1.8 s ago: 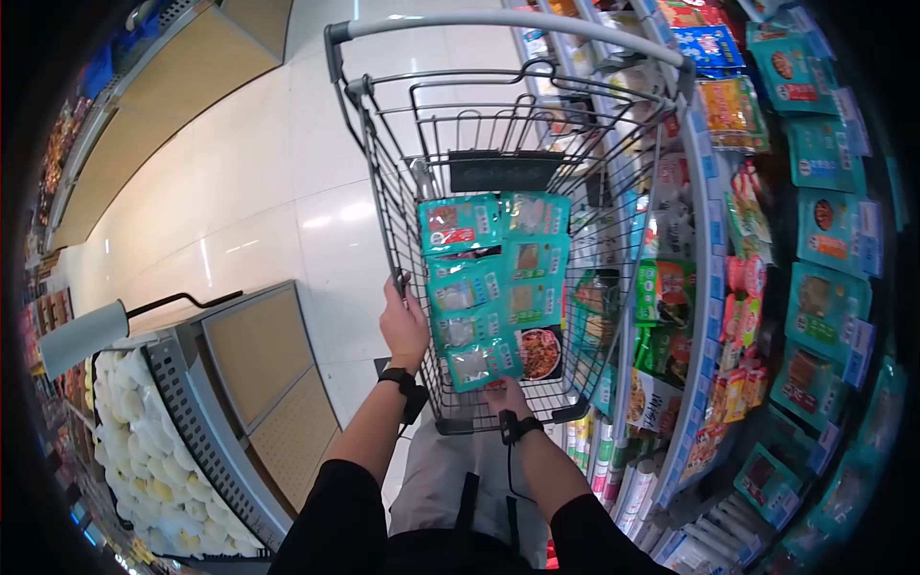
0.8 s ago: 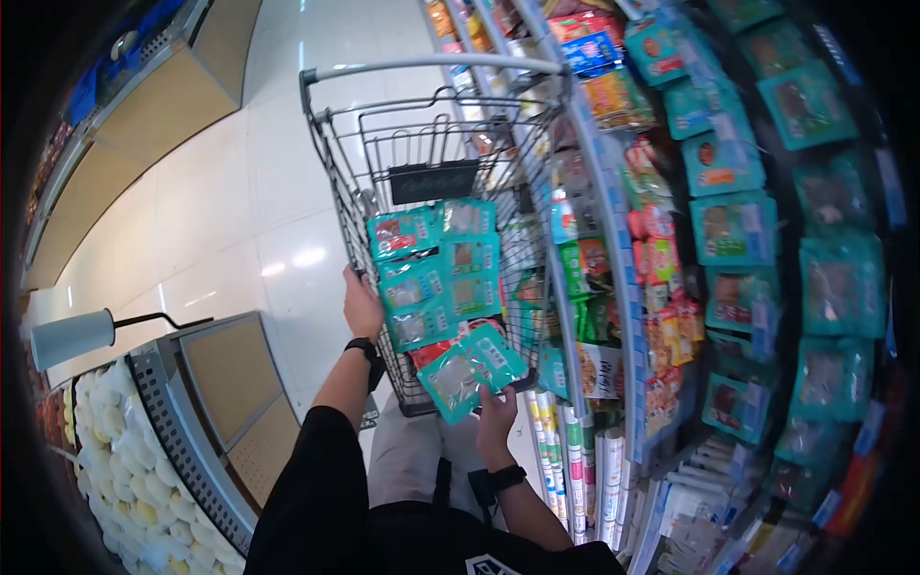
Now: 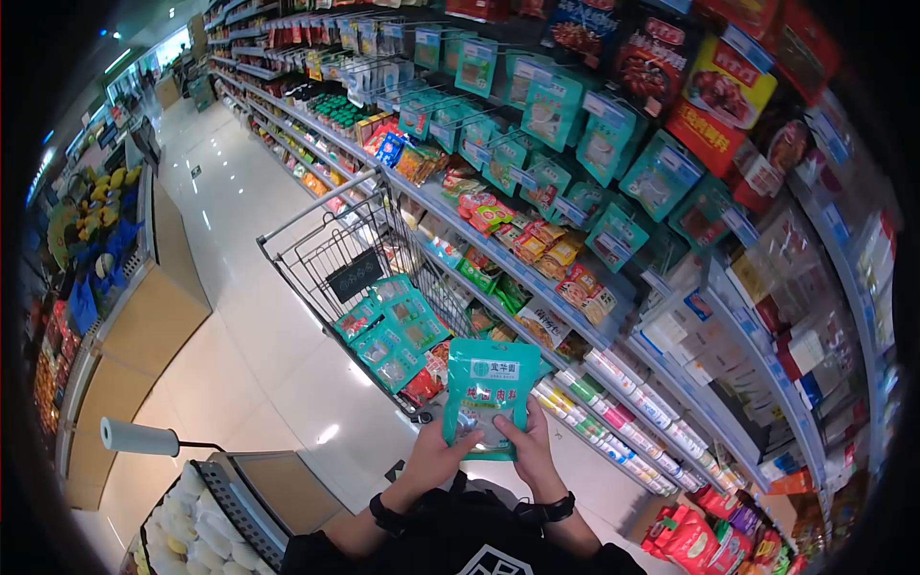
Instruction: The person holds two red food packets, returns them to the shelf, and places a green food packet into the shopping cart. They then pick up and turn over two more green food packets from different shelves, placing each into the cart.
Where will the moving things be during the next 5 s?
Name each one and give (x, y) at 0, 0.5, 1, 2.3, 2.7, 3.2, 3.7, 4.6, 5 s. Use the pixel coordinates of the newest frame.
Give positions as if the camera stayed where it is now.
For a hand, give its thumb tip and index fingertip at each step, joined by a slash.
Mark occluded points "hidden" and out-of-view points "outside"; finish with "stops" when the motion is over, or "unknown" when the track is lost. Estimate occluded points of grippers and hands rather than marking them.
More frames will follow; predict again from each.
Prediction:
teal seasoning packet with red lettering: (490, 398) (505, 467) (497, 478) (515, 506) (519, 479) (470, 505) (477, 497) (471, 445) (419, 401)
left hand: (481, 436)/(479, 418) (492, 505)/(494, 482) (488, 512)/(492, 489) (495, 522)/(498, 505) (507, 533)/(498, 487) (450, 501)/(455, 482) (472, 515)/(465, 489) (463, 484)/(456, 443) (411, 425)/(422, 418)
right hand: (497, 417)/(509, 392) (508, 491)/(518, 464) (508, 493)/(515, 465) (527, 515)/(534, 491) (519, 517)/(532, 495) (509, 524)/(527, 493) (501, 517)/(509, 488) (474, 474)/(487, 454) (448, 465)/(449, 445)

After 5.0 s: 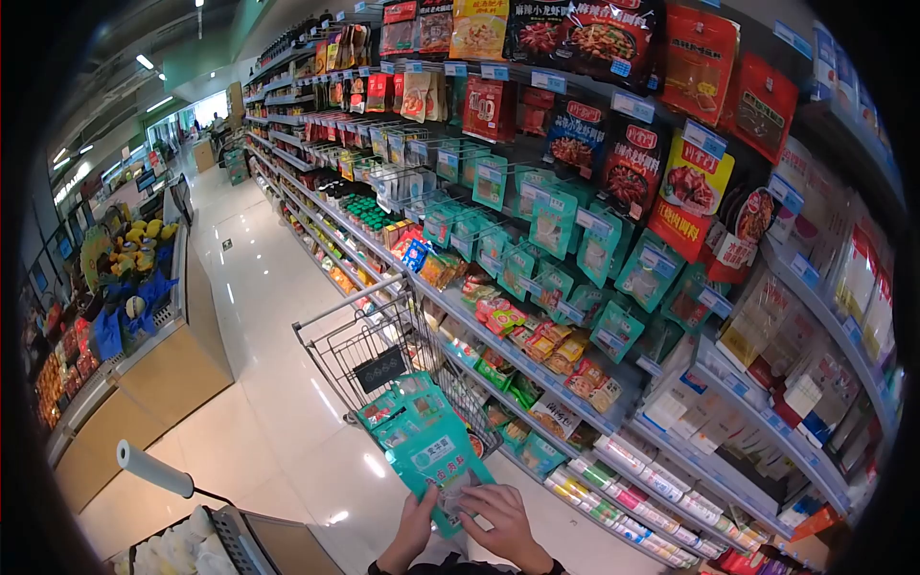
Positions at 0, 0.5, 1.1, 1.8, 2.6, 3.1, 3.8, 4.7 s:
teal seasoning packet with red lettering: (440, 467) (459, 420) (479, 348) (541, 251) (537, 228) (538, 228) (549, 224) (549, 224)
left hand: (432, 488)/(441, 484) (440, 424)/(447, 423) (475, 366)/(468, 352) (548, 245)/(544, 231) (545, 220)/(543, 212) (566, 235)/(558, 207) (504, 328)/(497, 313) (424, 444)/(411, 441)
right hand: (462, 517)/(463, 500) (484, 433)/(483, 427) (489, 364)/(496, 355) (547, 275)/(550, 273) (549, 240)/(550, 237) (546, 248)/(550, 240) (551, 271)/(556, 258) (478, 360)/(482, 340)

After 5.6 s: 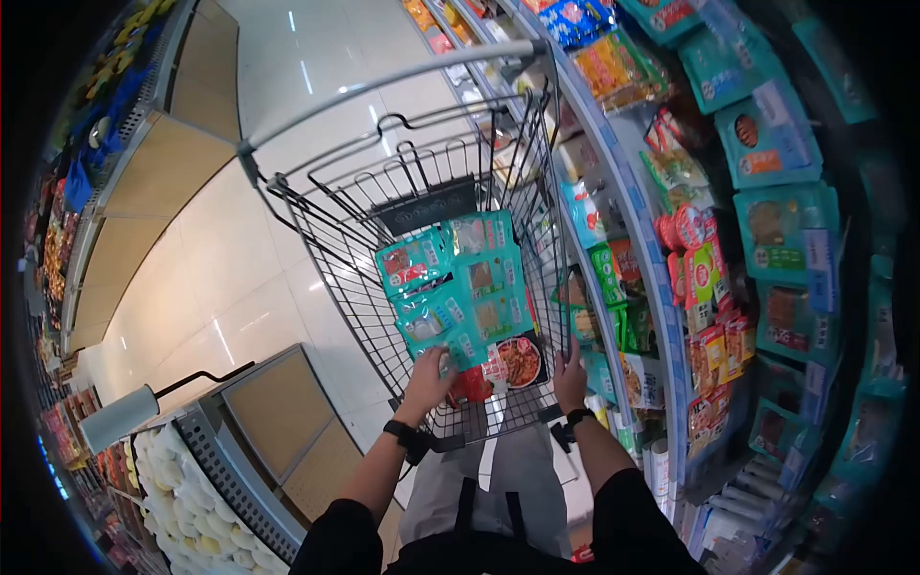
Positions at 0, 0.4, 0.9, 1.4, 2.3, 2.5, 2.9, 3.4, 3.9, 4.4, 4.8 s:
teal seasoning packet with dark green lettering: (451, 346) (449, 353) (458, 373) (421, 458) outside outside outside outside outside outside outside
left hand: (456, 369)/(446, 348) (443, 329)/(429, 305) (465, 386)/(455, 371) (421, 503)/(423, 484) outside outside outside outside outside outside outside
right hand: (560, 354)/(572, 339) (559, 361)/(571, 348) (559, 364)/(569, 355) (551, 484)/(563, 471) outside outside outside outside outside stops

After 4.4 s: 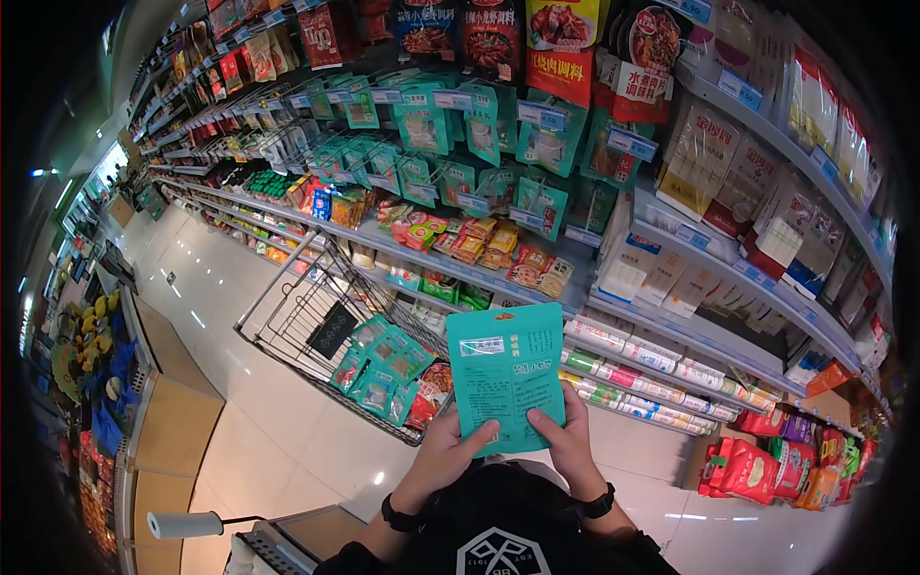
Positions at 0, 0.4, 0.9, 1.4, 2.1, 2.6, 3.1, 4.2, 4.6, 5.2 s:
teal seasoning packet with dark green lettering: (506, 378) (510, 378) (520, 357) (470, 300) (486, 219) (488, 164) (470, 153) (479, 125) stops
left hand: (493, 428)/(500, 417) (496, 423)/(501, 414) (504, 418)/(482, 375) (469, 312)/(473, 303) (461, 223)/(464, 219) (475, 150)/(455, 130) (485, 151)/(460, 123) (477, 167)/(471, 151) (427, 273)/(420, 261) (418, 370)/(400, 360)
right hand: (533, 408)/(537, 384) (533, 409)/(540, 383) (534, 389)/(543, 370) (502, 337)/(502, 308) (483, 216)/(487, 213) (488, 158)/(494, 153) (471, 151)/(476, 140) (509, 170)/(513, 158) (491, 197)/(492, 187) (431, 321)/(430, 318)

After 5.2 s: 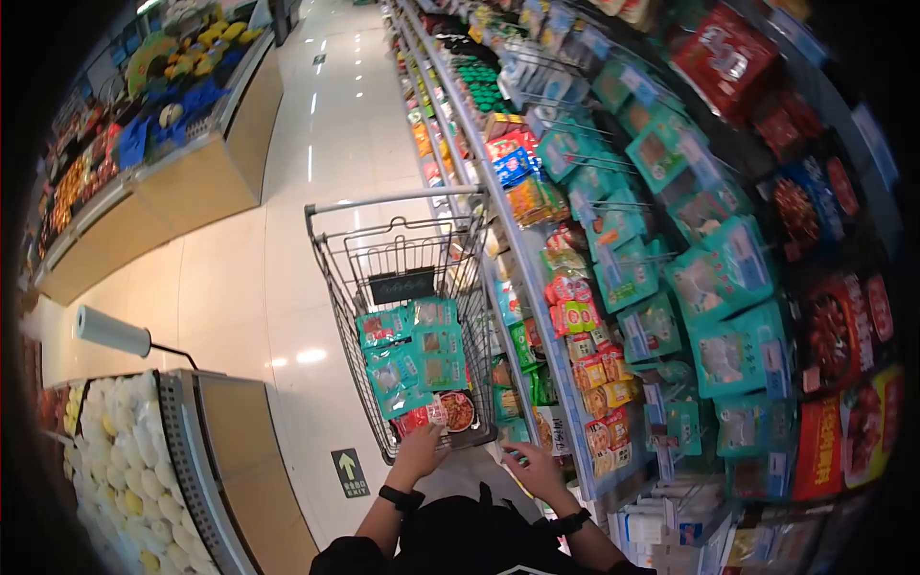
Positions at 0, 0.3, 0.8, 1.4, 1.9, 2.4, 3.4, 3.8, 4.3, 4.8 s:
teal seasoning packet with blue lettering: (392, 374) (392, 374) (392, 374) (397, 387) (436, 410) (567, 565) outside outside outside outside
left hand: (448, 453)/(441, 424) (363, 369)/(338, 361) (356, 368)/(348, 364) (352, 360)/(345, 357) (354, 367)/(348, 363) (379, 468)/(378, 454) outside outside outside outside
right hand: (509, 459)/(509, 448) (429, 439)/(427, 438) (406, 382)/(405, 385) (409, 392)/(408, 393) (453, 417)/(452, 416) outside/(581, 561) outside outside outside outside

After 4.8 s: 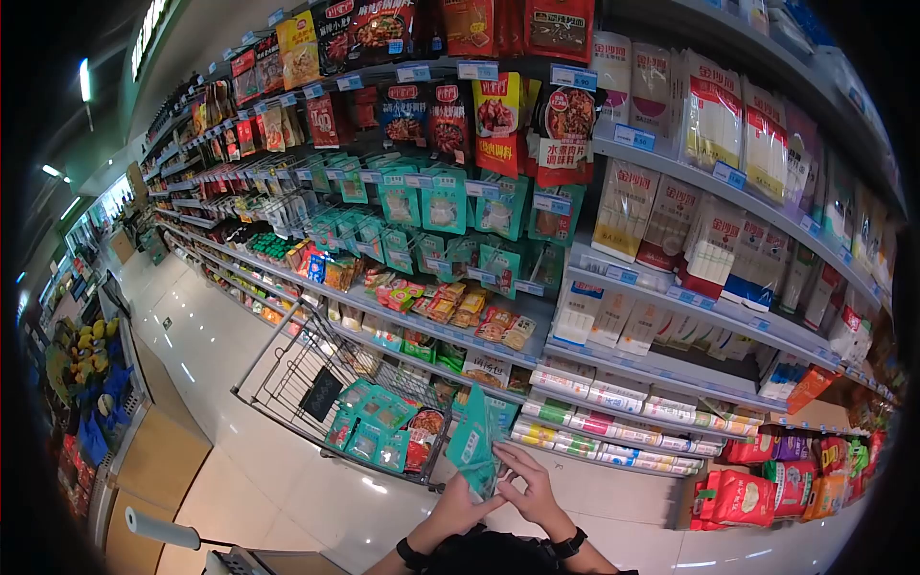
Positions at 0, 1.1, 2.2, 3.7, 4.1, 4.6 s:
teal seasoning packet with blue lettering: (476, 443) (501, 433) (457, 312) (494, 228) (496, 221) (503, 210)
left hand: (505, 496)/(498, 472) (490, 461)/(483, 438) (439, 323)/(460, 323) (499, 249)/(481, 220) (504, 229)/(497, 204) (505, 218)/(506, 198)
right hand: (495, 483)/(496, 452) (515, 451)/(514, 443) (460, 339)/(463, 311) (497, 244)/(505, 233) stops

